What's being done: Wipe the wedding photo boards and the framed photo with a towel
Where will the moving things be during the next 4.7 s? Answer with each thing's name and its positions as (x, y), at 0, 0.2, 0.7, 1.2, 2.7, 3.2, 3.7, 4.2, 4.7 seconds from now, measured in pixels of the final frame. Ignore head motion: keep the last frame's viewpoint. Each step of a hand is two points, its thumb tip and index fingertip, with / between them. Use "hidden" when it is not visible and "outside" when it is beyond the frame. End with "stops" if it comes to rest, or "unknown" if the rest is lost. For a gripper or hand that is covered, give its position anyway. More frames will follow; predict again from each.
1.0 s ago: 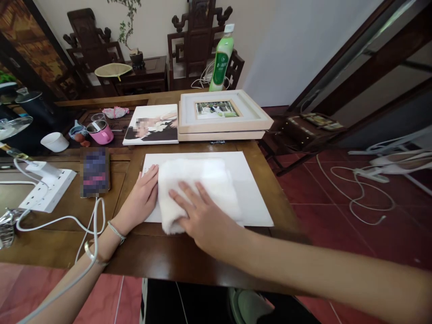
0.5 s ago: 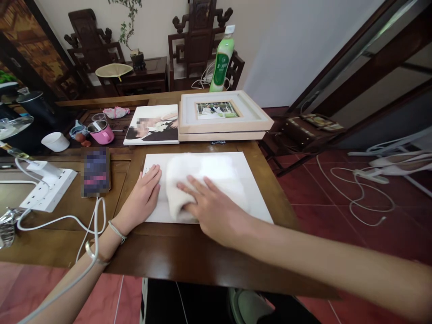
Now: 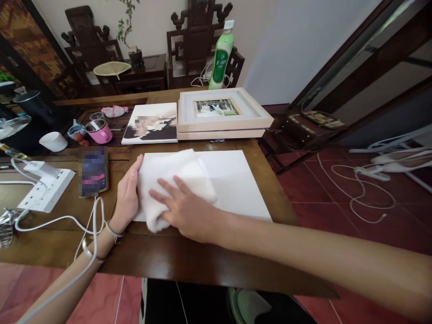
white fluffy towel: (175, 186) (186, 214) (192, 161) (177, 153) (238, 150) (255, 209) (249, 180) (256, 179) (253, 197)
right hand: (170, 217)/(163, 215) (180, 247)/(175, 248) (191, 181)/(169, 180) (173, 168)/(162, 173) (249, 166)/(226, 170) (263, 235)/(260, 254) (262, 206)/(243, 214) (262, 208)/(247, 217) (261, 223)/(249, 235)

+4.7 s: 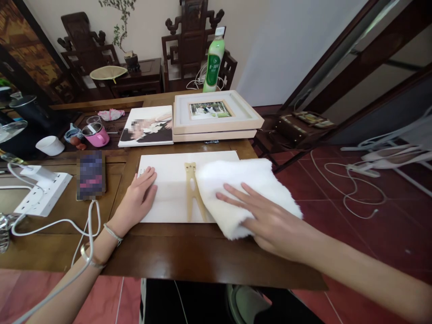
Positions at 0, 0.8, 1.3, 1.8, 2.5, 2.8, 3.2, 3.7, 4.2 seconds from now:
white fluffy towel: (245, 195) (253, 218) (226, 161) (213, 208) (200, 161) (202, 188) (203, 205) (196, 169) (198, 190)
right hand: (253, 220)/(242, 232) (253, 250)/(237, 256) (224, 187)/(199, 179) (204, 237)/(204, 242) (198, 183)/(181, 180) (187, 220)/(184, 216) (193, 239)/(185, 232) (184, 196)/(178, 193) (190, 221)/(183, 217)

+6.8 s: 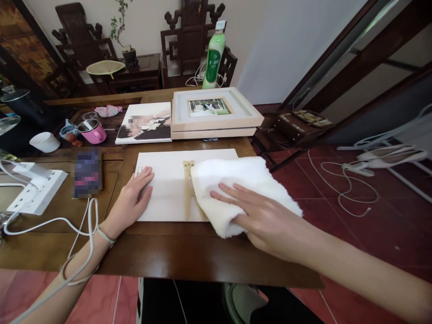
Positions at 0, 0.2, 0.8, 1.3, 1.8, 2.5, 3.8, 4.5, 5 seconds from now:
white fluffy towel: (242, 193) (232, 168) (239, 185) (239, 184) (232, 156) (232, 181) (195, 155) (198, 214) (190, 158)
right hand: (246, 219)/(228, 223) (241, 191)/(223, 195) (252, 212)/(234, 220) (252, 211)/(230, 217) (242, 178)/(221, 183) (242, 207)/(223, 214) (197, 177)/(175, 173) (187, 248)/(183, 245) (180, 180)/(169, 176)

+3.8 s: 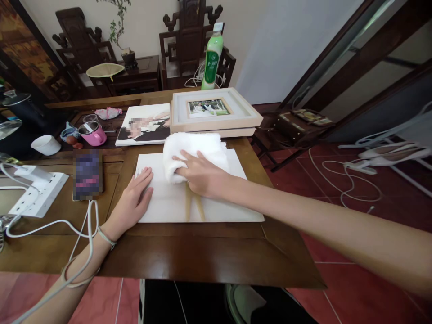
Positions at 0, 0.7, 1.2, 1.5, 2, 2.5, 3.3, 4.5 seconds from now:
white fluffy towel: (195, 157) (199, 215) (191, 159) (192, 200) (194, 176) (174, 202) (166, 159) (250, 210)
left hand: (153, 190)/(158, 173) (151, 189)/(157, 173) (153, 190)/(157, 173) (151, 190)/(159, 172) (153, 189)/(157, 172) (138, 179)/(138, 160) (155, 190)/(164, 183) (154, 191)/(160, 179)
right hand: (197, 178)/(175, 175) (188, 249)/(184, 246) (180, 181)/(170, 177) (168, 230)/(171, 227) (189, 207)/(177, 202) (165, 233)/(163, 232) (165, 177)/(146, 177) (263, 241)/(246, 249)

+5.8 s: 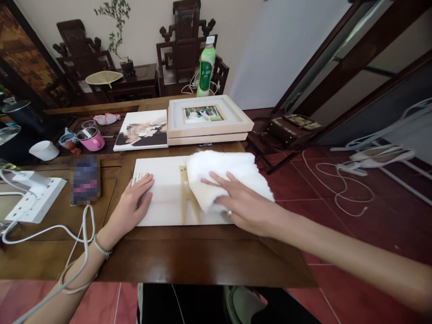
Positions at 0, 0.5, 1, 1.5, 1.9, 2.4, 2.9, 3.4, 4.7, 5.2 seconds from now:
white fluffy towel: (227, 180) (215, 195) (203, 176) (204, 204) (195, 189) (186, 190) (188, 187) (168, 196) (187, 157) (225, 163)
left hand: (152, 195)/(158, 182) (152, 195)/(157, 178) (152, 195)/(157, 179) (152, 195)/(157, 180) (152, 195)/(157, 179) (149, 195)/(158, 179) (150, 195)/(157, 180) (135, 185)/(135, 163) (149, 195)/(154, 181) (149, 195)/(154, 180)
right hand: (234, 207)/(212, 209) (208, 226)/(195, 223) (205, 201)/(183, 199) (189, 236)/(183, 231) (189, 219)/(176, 213) (170, 218)/(167, 213) (180, 216)/(169, 211) (155, 228)/(151, 224) (185, 167)/(177, 175) (231, 184)/(213, 187)

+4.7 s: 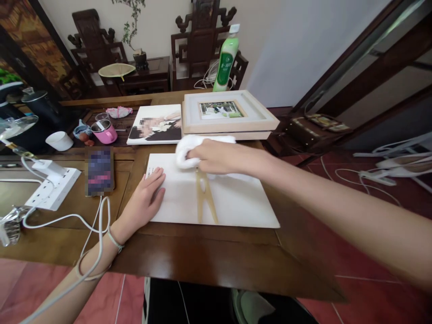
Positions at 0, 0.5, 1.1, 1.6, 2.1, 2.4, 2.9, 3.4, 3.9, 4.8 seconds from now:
white fluffy towel: (208, 153) (248, 161) (254, 177) (250, 163) (264, 209) (244, 163) (244, 193) (226, 166) (216, 183) (207, 174)
right hand: (205, 163)/(194, 171) (254, 184)/(232, 186) (263, 208)/(240, 208) (260, 188)/(239, 190) (279, 243)/(263, 252) (247, 188)/(227, 188) (239, 226)/(216, 222) (227, 189)/(202, 185) (210, 216)/(196, 211) (194, 204)/(184, 198)

